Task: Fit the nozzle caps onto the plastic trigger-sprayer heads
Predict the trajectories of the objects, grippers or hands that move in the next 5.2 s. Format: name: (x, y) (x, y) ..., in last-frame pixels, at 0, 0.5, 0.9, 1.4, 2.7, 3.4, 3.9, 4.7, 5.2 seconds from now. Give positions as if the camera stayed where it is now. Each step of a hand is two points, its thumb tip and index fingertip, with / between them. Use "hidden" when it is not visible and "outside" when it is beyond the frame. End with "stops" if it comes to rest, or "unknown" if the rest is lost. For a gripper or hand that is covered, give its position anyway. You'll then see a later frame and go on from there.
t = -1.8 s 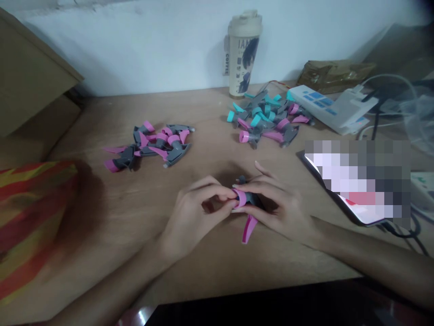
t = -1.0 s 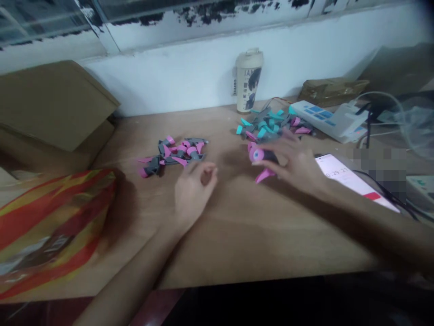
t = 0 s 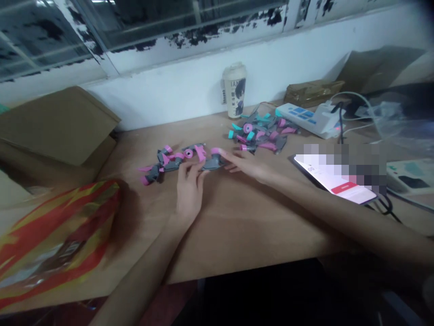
pink and grey trigger-sprayer head: (213, 161) (250, 181) (255, 192) (253, 198) (250, 190) (249, 190) (251, 192) (250, 189) (251, 188)
left hand: (200, 170)/(200, 161) (241, 206)/(243, 196) (238, 192)/(234, 186) (242, 204)/(241, 193) (240, 194)/(243, 189) (241, 192)/(243, 189) (242, 193)/(243, 193) (234, 192)/(242, 190) (241, 191)/(243, 192)
right hand: (222, 156)/(223, 164) (238, 185)/(234, 179) (244, 203)/(235, 183) (242, 211)/(244, 198) (244, 198)/(247, 186) (243, 196)/(246, 187) (241, 201)/(247, 191) (239, 203)/(243, 187) (241, 200)/(244, 185)

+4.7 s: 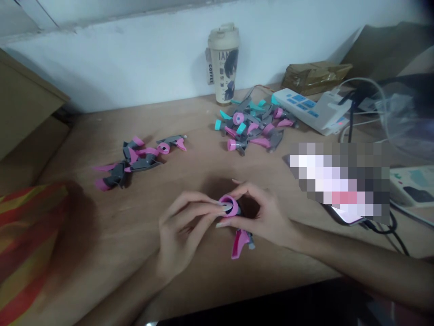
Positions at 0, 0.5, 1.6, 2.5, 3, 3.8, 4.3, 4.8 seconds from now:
pink and grey trigger-sprayer head: (235, 216) (237, 213) (235, 215) (235, 103) (222, 116) (219, 118) stops
pink and grey trigger-sprayer head: (172, 143) (172, 143) (172, 143) (172, 143) (173, 146) (229, 191) (234, 200) (233, 207)
left hand: (215, 211)/(224, 211) (224, 210)/(227, 211) (221, 214)/(223, 213) (150, 167)/(139, 156) (168, 151)/(166, 143) (216, 188)/(221, 190) (223, 201)/(225, 198) (220, 206)/(227, 200)
right hand: (221, 227)/(227, 205) (224, 222)/(229, 203) (223, 222)/(226, 207) (223, 112)/(229, 110) (212, 125)/(217, 115) (224, 197)/(216, 180) (225, 205)/(217, 189) (223, 213)/(218, 198)

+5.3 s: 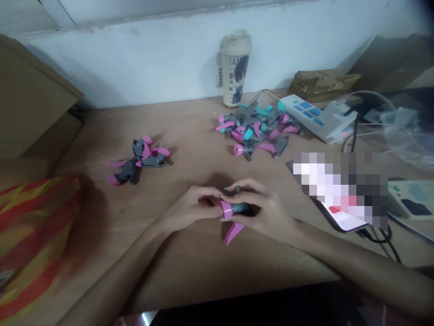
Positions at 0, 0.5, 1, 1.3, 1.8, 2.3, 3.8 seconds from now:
pink and grey trigger-sprayer head: (236, 213) (236, 217) (237, 214) (238, 210) (241, 204) (243, 200) (238, 205)
left hand: (226, 212)/(231, 206) (228, 219)/(231, 210) (231, 212)/(234, 207) (232, 209)/(236, 203) (230, 213)/(232, 200) (228, 205)/(235, 198) (222, 203)/(231, 204)
right hand: (229, 217)/(226, 204) (233, 218)/(229, 205) (231, 218)/(230, 205) (233, 216)/(229, 200) (238, 214)/(232, 192) (236, 210)/(232, 190) (234, 218)/(231, 194)

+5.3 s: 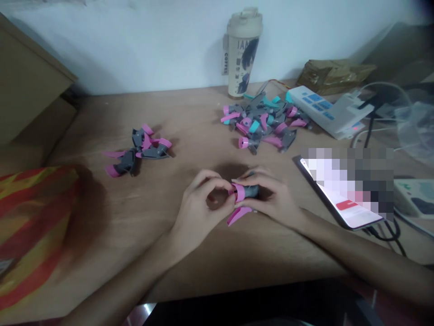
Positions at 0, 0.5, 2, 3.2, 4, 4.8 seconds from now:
pink and grey trigger-sprayer head: (156, 150) (156, 150) (240, 184) (243, 194) (245, 189) (247, 199)
left hand: (232, 198)/(234, 196) (231, 198)/(238, 198) (240, 184)/(230, 170) (237, 195)/(233, 192) (238, 188)/(234, 182) (239, 208)/(232, 193)
right hand: (237, 206)/(235, 186) (237, 204)/(234, 184) (228, 196)/(226, 171) (236, 200)/(234, 196) (234, 197)/(231, 184) (238, 211)/(234, 201)

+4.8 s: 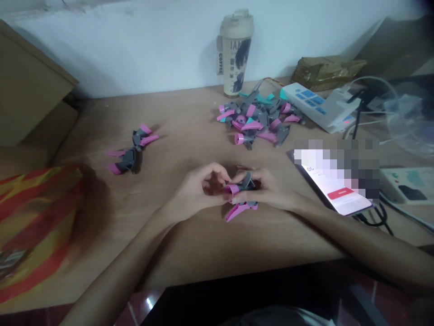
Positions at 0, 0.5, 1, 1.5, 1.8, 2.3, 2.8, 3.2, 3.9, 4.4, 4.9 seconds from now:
pink and grey trigger-sprayer head: (241, 191) (240, 186) (243, 181) (246, 168) (241, 176) (242, 175) (243, 179) (241, 180) (264, 105) hidden hidden
pink and grey trigger-sprayer head: (125, 161) (125, 161) (125, 161) (125, 161) (125, 161) (125, 161) (125, 161) (125, 161) (119, 164) (129, 167) (228, 184)
left hand: (233, 198)/(226, 185) (229, 195)/(233, 182) (226, 187)/(231, 182) (210, 165)/(213, 173) (228, 180)/(228, 186) (228, 185)/(226, 181) (230, 185)/(232, 182) (230, 184)/(230, 184) (134, 162)/(126, 152) (137, 173)/(132, 163) (230, 191)/(225, 181)
right hand: (232, 201)/(229, 193) (232, 196)/(230, 188) (231, 188)/(233, 178) (236, 183)/(240, 164) (232, 187)/(234, 171) (233, 187)/(233, 173) (232, 187)/(232, 177) (233, 184)/(231, 178) (252, 115)/(256, 98) (236, 130)/(241, 105) (226, 190)/(217, 178)

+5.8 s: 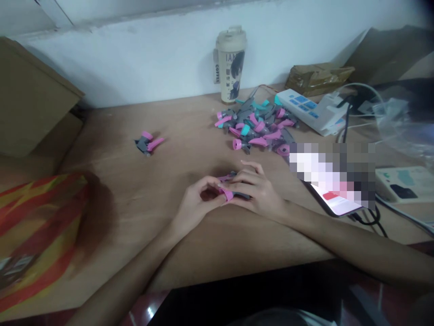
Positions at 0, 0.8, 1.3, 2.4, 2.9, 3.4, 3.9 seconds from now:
pink and grey trigger-sprayer head: (233, 191) (228, 188) (234, 182) (232, 188) (232, 191) (229, 192) (226, 187)
left hand: (227, 196)/(223, 191) (221, 192)/(222, 190) (205, 180)/(206, 182) (223, 197)/(224, 190) (225, 196)/(225, 195) (223, 196)/(226, 196) (221, 192)/(226, 190)
right hand: (226, 200)/(223, 193) (228, 190)/(223, 184) (229, 188)/(229, 176) (223, 197)/(227, 186) (228, 195)/(229, 191) (229, 191)/(229, 191) (224, 189)/(227, 186)

